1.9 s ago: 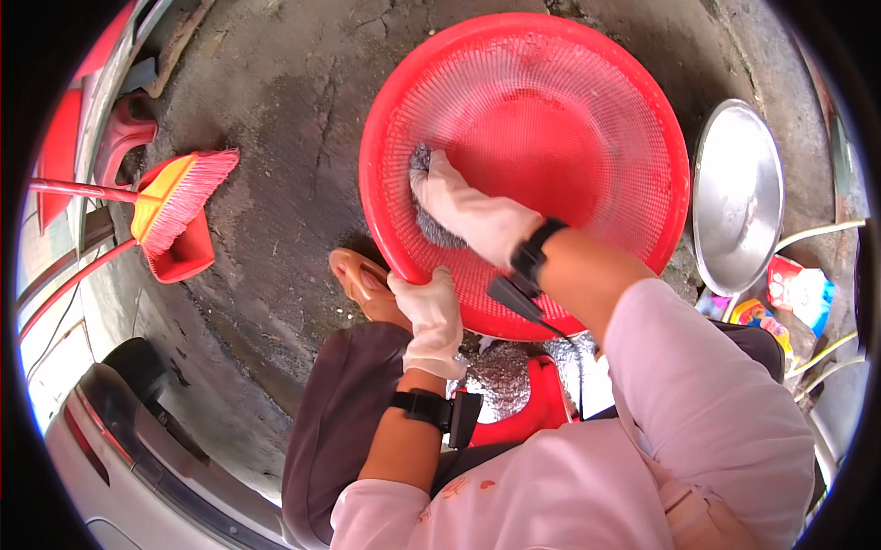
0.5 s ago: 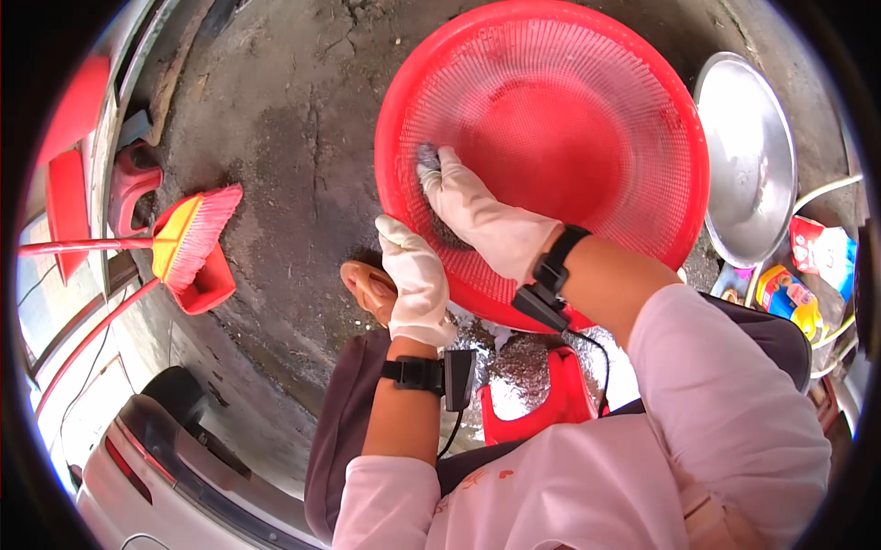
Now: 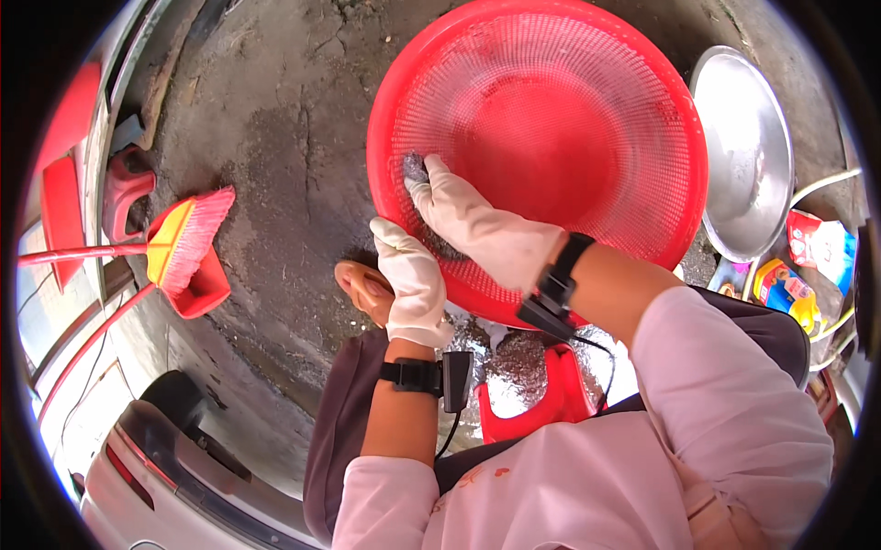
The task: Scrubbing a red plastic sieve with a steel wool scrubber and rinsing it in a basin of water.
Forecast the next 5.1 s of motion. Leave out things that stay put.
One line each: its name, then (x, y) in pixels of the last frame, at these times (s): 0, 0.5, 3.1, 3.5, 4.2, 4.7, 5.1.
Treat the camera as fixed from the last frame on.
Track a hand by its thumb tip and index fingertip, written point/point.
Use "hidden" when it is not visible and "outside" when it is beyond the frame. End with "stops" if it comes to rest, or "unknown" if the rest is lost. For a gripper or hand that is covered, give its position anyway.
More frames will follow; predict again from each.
steel wool scrubber: (424, 206) (431, 210) (405, 176) (434, 182) (391, 166) (409, 166) (443, 182)
left hand: (385, 219)/(397, 215) (393, 219)/(400, 218) (386, 233)/(387, 235) (348, 188)/(358, 180) (368, 184)/(383, 175) (377, 198)/(388, 190) (366, 186)/(382, 187)
right hand: (429, 197)/(422, 172) (428, 205)/(430, 185) (436, 151)/(424, 135) (405, 150)/(410, 154) (402, 165)/(407, 163) (407, 168)/(411, 165) (435, 156)/(447, 156)

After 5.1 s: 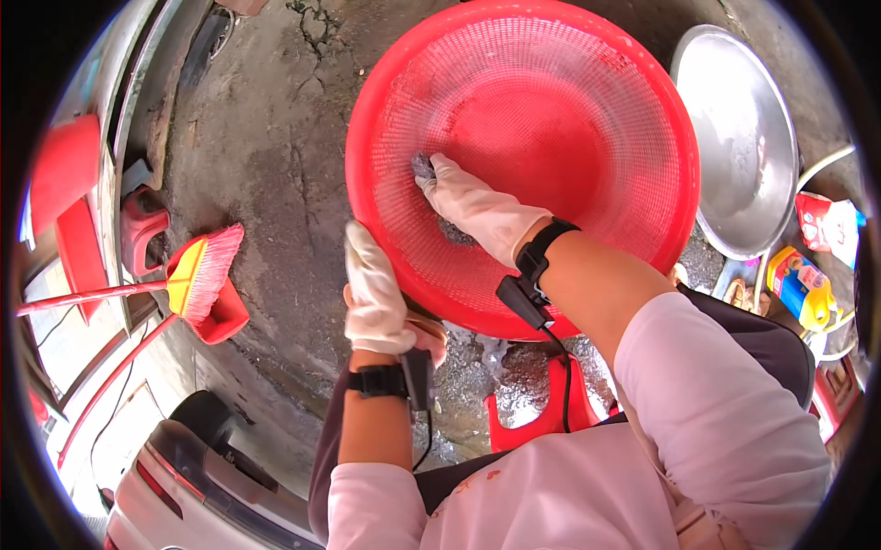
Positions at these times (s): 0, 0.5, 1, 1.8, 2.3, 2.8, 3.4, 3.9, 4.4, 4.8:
red plastic sieve: (526, 158) (507, 180) (523, 168) (540, 160) (510, 168) (522, 163) (529, 162) (509, 161) (501, 166) (515, 155)
steel wool scrubber: (436, 199) (417, 229) (420, 215) (439, 195) (413, 209) (436, 227) (426, 178) (453, 232) (421, 194) (441, 220)
left hand: (355, 218)/(375, 212) (337, 221)/(357, 213) (335, 220)/(356, 211) (348, 209)/(365, 202) (350, 214)/(366, 208) (350, 212)/(366, 207) (351, 215)/(363, 215) (336, 218)/(354, 214) (337, 213)/(355, 218) (342, 210)/(358, 213)
right hand: (425, 176)/(439, 173) (395, 198)/(404, 204) (388, 198)/(396, 202) (402, 185)/(407, 174) (393, 183)/(401, 174) (424, 195)/(420, 175) (438, 191)/(423, 169) (412, 201)/(417, 197) (406, 181)/(404, 184) (423, 212)/(429, 207)

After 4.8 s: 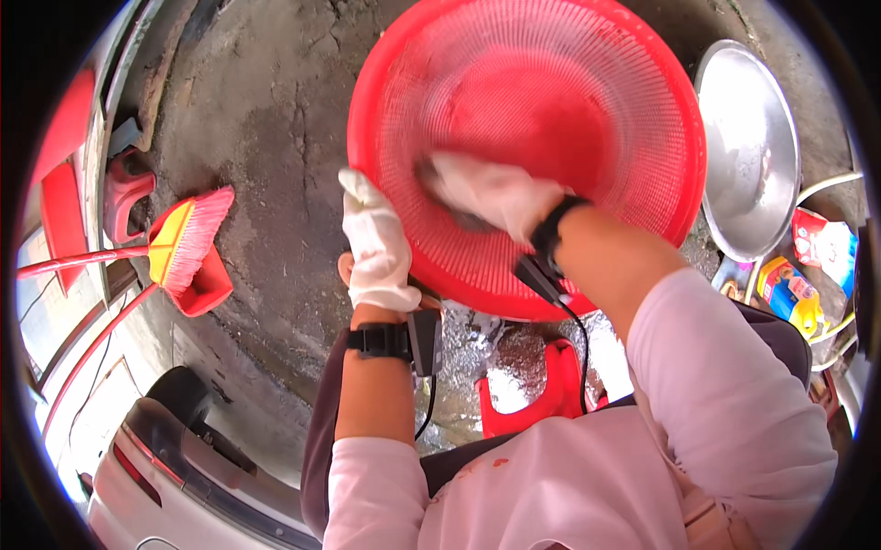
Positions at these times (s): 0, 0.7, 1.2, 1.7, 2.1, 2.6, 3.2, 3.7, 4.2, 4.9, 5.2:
red plastic sieve: (529, 137) (480, 92) (436, 109) (434, 123) (421, 139) (403, 154) (398, 162) (401, 169) (406, 191) (437, 236) (479, 219)
steel wool scrubber: (446, 198) (441, 229) (496, 175) (500, 164) (412, 247) (434, 220) (401, 268) (456, 202) (478, 232) (552, 252) (584, 244)
left hand: (346, 177)/(359, 185) (330, 234)/(345, 221) (316, 255)/(300, 245) (312, 257)/(274, 230) (322, 293)/(276, 273) (337, 312)/(307, 299) (350, 322)/(324, 314) (348, 322)/(323, 318) (353, 317)/(345, 313) (381, 306)/(365, 287) (411, 299)/(388, 275)
right hand: (429, 188)/(433, 184) (461, 232)/(438, 203) (516, 197)/(486, 170) (500, 180)/(497, 141) (422, 250)/(418, 236) (432, 234)/(425, 219) (412, 265)/(408, 247) (455, 222)/(454, 198) (475, 247)/(477, 218) (554, 244)/(544, 234) (595, 246)/(580, 231)

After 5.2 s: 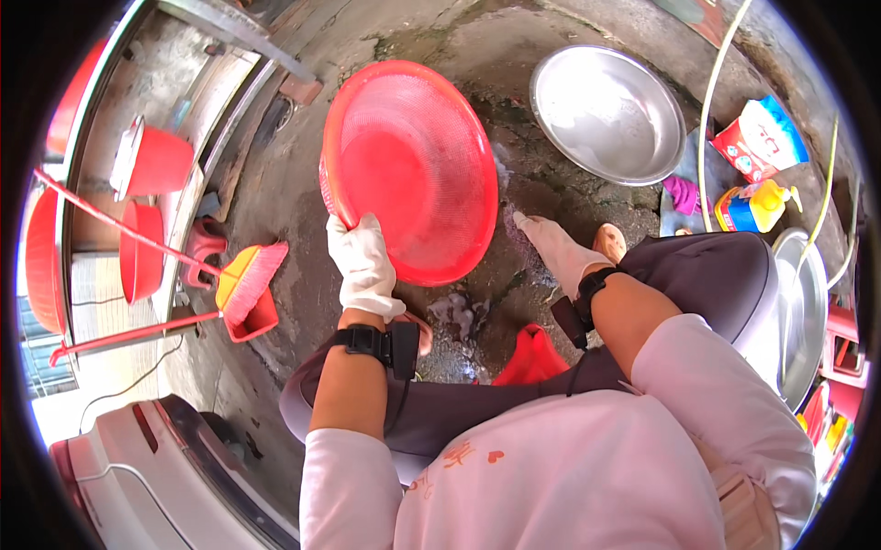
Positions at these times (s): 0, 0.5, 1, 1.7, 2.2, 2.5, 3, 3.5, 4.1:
steel wool scrubber: (515, 227) (434, 261) (465, 189) (405, 257) (421, 243) (419, 242) (389, 255) (375, 238) (448, 233)
left hand: (369, 216)/(358, 201) (384, 234)/(380, 239) (357, 218)/(354, 215) (362, 238)/(354, 231) (364, 246)/(358, 244) (365, 245)/(357, 241) (360, 258)/(352, 252) (359, 257)/(346, 248) (341, 204)/(332, 204)
right hand: (515, 219)/(515, 223) (437, 262)/(431, 247) (465, 195)/(465, 186) (420, 252)/(416, 246) (418, 250)/(423, 247) (413, 250)/(418, 247) (383, 258)/(384, 257) (394, 235)/(378, 235) (458, 231)/(443, 222)

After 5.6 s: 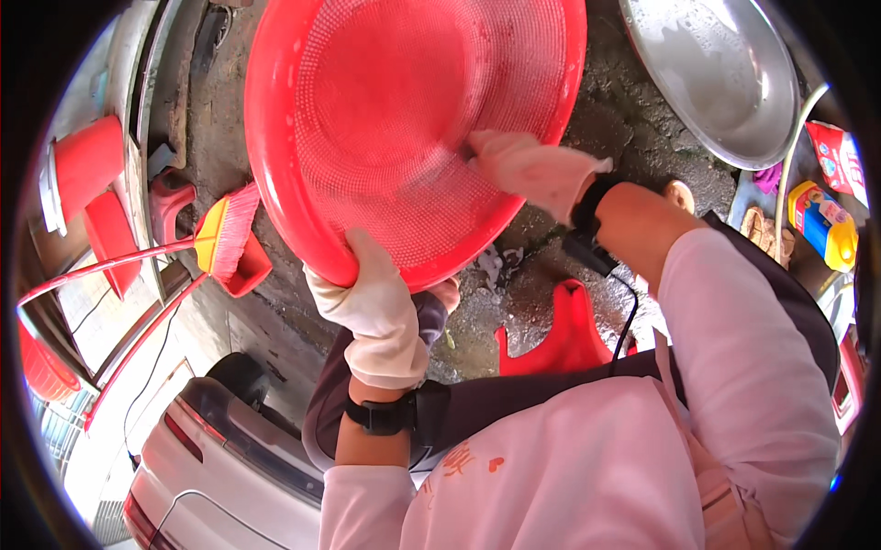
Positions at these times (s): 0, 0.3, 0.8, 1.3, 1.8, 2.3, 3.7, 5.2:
steel wool scrubber: (472, 151) (439, 162) (402, 185) (380, 215) (403, 191) (358, 197) (422, 169) (351, 192)
left hand: (349, 228)/(333, 219) (349, 235)/(331, 224) (354, 241)/(340, 233) (349, 237)/(328, 227) (348, 238)/(326, 231) (349, 239)/(323, 230) (325, 222)/(325, 222) (317, 227)/(307, 219)
right hand: (466, 171)/(467, 156) (434, 179)/(433, 166) (396, 204)/(394, 186) (410, 205)/(388, 202) (430, 208)/(396, 198) (405, 200)/(370, 189) (397, 187)/(398, 175) (360, 202)/(359, 191)

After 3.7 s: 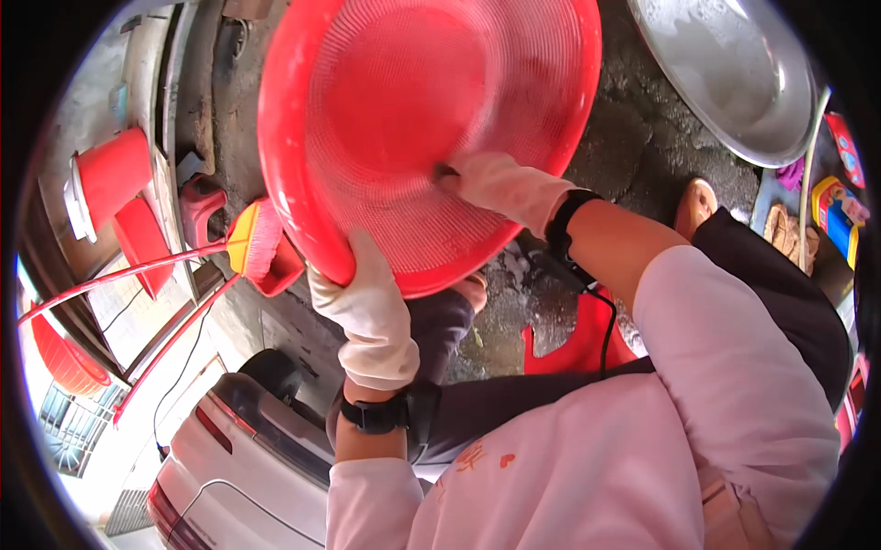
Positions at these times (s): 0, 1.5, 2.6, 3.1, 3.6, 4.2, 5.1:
red plastic sieve: (409, 94) (422, 82) (411, 93) (407, 96) (404, 99) (416, 100) (432, 103)
steel wool scrubber: (446, 173) (378, 197) (383, 195) (381, 202) (339, 205) (488, 185) (452, 220)
left hand: (352, 228)/(352, 228) (346, 232)/(336, 225) (351, 241)/(331, 227) (351, 242)/(320, 227) (350, 241)/(313, 223) (349, 234)/(330, 219) (373, 235)/(365, 231)
right hand: (423, 191)/(424, 179) (387, 207)/(387, 196) (383, 199)/(372, 190) (371, 205)/(369, 196) (349, 209)/(344, 187) (468, 203)/(462, 185) (475, 222)/(460, 206)

